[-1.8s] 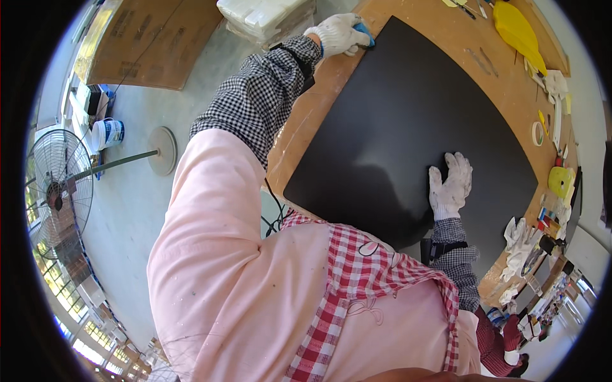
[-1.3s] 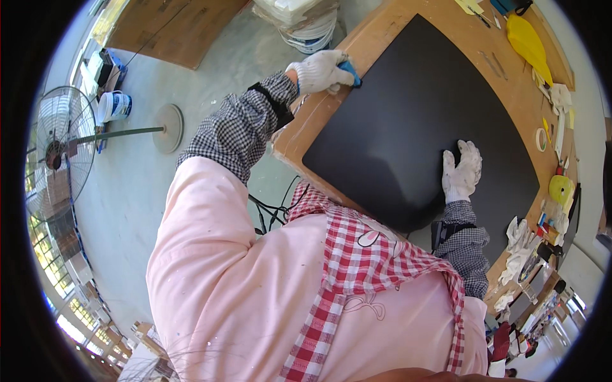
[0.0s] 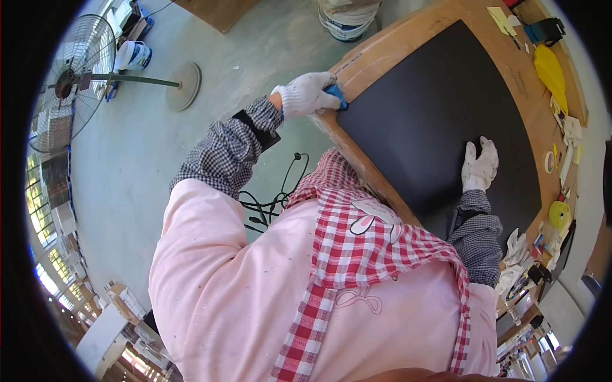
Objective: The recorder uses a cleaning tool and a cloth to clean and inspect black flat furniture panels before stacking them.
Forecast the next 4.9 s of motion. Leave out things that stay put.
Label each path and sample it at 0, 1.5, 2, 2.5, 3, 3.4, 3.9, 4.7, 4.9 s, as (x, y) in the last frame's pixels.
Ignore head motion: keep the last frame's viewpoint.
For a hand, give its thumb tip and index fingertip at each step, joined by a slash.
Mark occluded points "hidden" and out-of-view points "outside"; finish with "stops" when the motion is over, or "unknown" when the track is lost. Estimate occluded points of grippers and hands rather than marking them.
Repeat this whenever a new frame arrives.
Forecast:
small blue cleaning tool: (336, 96) (468, 220) (500, 231) (552, 209) (548, 200) (544, 200) (543, 201) (538, 162) (544, 198)
left hand: (341, 104)/(338, 94) (474, 227)/(471, 208) (496, 241)/(514, 210) (484, 171)/(497, 147) (453, 141)/(464, 117) stops
right hand: (471, 144)/(484, 139) (493, 213)/(508, 203) (498, 245)/(508, 220) (556, 215)/(555, 206) (548, 200)/(551, 195) (543, 200)/(547, 196) (543, 201)/(545, 197) (538, 165)/(537, 165) (543, 197)/(542, 197)

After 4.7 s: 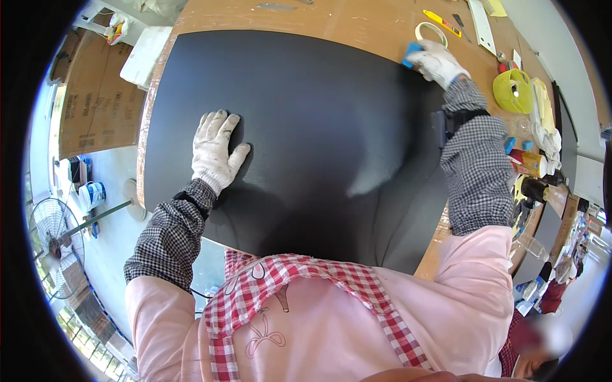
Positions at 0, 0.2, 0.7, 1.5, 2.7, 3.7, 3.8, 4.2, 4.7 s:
black flat panel: (306, 141) (306, 141) (306, 141) (306, 141) (306, 141) (306, 141) (306, 141) (292, 157) (282, 142)
small blue cleaning tool: (412, 54) (469, 88) (467, 86) (422, 54) (185, 20) (463, 91) (483, 130) (510, 149) (510, 149)
left hand: (243, 146)/(234, 115) (242, 146)/(233, 116) (243, 145)/(234, 115) (178, 134)/(162, 118) (187, 137)/(170, 118) (177, 132)/(161, 118) (178, 127)/(162, 114) (155, 134)/(140, 134) (146, 127)/(148, 129)
right hand: (411, 58)/(416, 59) (464, 89)/(467, 89) (463, 85)/(465, 82) (417, 54)/(421, 50) (185, 20)/(192, 12) (460, 85)/(461, 90) (490, 126)/(487, 134) (464, 181)/(451, 188) (468, 174)/(464, 167)

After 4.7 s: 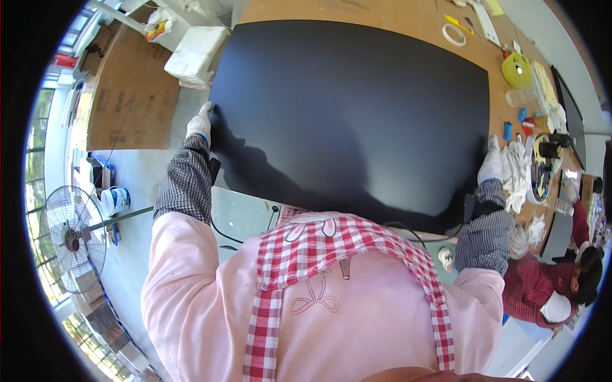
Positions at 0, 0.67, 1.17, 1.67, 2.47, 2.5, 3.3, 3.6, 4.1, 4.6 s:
black flat panel: (349, 119) (331, 31) (330, 62) (350, 69) (363, 118) (360, 119) (355, 113) stops
white wiping cloth: (510, 162) (510, 162) (510, 162) (510, 162) (510, 162) (510, 162) (517, 162) (482, 184) (523, 128) (525, 115)
left hand: (209, 104)/(207, 110) (92, 117)/(91, 105) (67, 175)/(60, 154) (109, 123)/(111, 110) (230, 81)/(213, 90) (232, 81)/(214, 89) (296, 76)/(279, 53) (477, 198)/(486, 163) (423, 176)/(417, 159) (402, 152)/(387, 128)
right hand: (496, 137)/(492, 136) (529, 107)/(536, 105) (537, 97)/(542, 86) (526, 94)/(530, 87) (486, 146)/(485, 149) (484, 148)/(485, 150) (516, 166)/(519, 157) (477, 179)/(480, 160) (535, 91)/(548, 87) (522, 84)/(525, 80)

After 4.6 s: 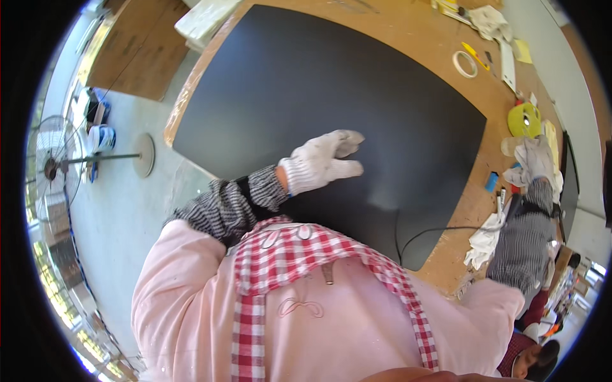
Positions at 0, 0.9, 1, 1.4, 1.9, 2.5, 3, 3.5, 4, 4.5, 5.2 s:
white wiping cloth: (517, 172) (375, 182) (362, 192) (326, 190) (274, 175) (274, 172) (332, 108) (367, 89) (282, 88) (307, 121) (470, 229)
clear plastic bottle: (513, 146) (248, 147) (239, 143) (239, 135) (250, 131) (250, 127) (222, 107) (222, 113) (221, 113) (221, 108) (243, 138)
left hand: (358, 169)/(354, 140) (245, 181)/(241, 128) (236, 176)/(236, 125) (225, 159)/(236, 121) (226, 139)/(244, 111) (223, 134)/(241, 112) (225, 124)/(223, 94) (225, 131)/(225, 100) (224, 130)/(222, 101) (226, 125)/(225, 99) (255, 155)/(254, 132)
right hand: (525, 139)/(530, 137) (318, 151)/(333, 146) (309, 165)/(317, 150) (333, 141)/(338, 137) (290, 143)/(287, 134) (291, 142)/(287, 137) (325, 107)/(331, 106) (400, 86)/(385, 86) (270, 93)/(292, 75) (294, 128)/(301, 120) (461, 217)/(479, 212)

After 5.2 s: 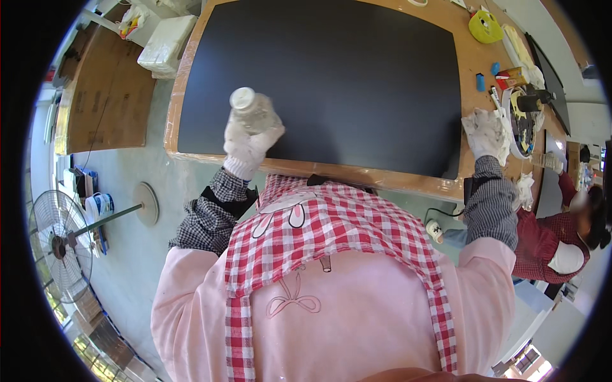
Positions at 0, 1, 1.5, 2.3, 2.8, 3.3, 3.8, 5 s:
black flat panel: (320, 86) (326, 93) (325, 100) (323, 58) (172, 164) (205, 317) (252, 366) outside
clear plastic bottle: (251, 111) (482, 102) (483, 105) hidden hidden hidden hidden hidden
left hand: (270, 118)/(260, 101) (207, 102)/(190, 100) (199, 87)/(182, 93) (176, 92)/(179, 82) (189, 308)/(192, 288) (292, 365)/(284, 353) outside/(328, 372) outside
right hand: (468, 120)/(481, 110) (493, 89)/(505, 88) (486, 118)/(483, 128) (485, 114)/(491, 105) (310, 11)/outside (157, 106)/(152, 86) (132, 285)/(134, 267) (207, 368)/(202, 360)

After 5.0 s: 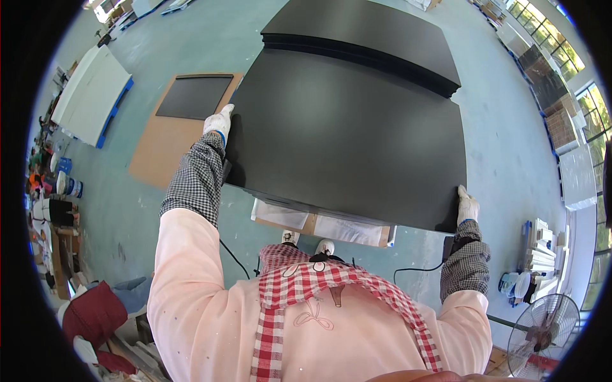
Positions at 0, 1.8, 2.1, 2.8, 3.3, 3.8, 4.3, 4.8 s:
black flat panel: (344, 138) (334, 130) (334, 130) (334, 130) (334, 130) (344, 134) (339, 138) (343, 136)
left hand: (228, 109)/(227, 109) (283, 148)/(279, 122) (279, 152)/(276, 125) (272, 158)/(271, 128) (280, 152)/(279, 123) (281, 150)/(277, 123) (213, 174)/(198, 157) (224, 141)/(217, 153)
right hand: (461, 187)/(461, 193) (426, 106)/(423, 93) (419, 89)/(410, 81) (412, 86)/(402, 81) (454, 110)/(455, 108) (458, 196)/(460, 205) (434, 235)/(455, 217) (445, 206)/(455, 215)

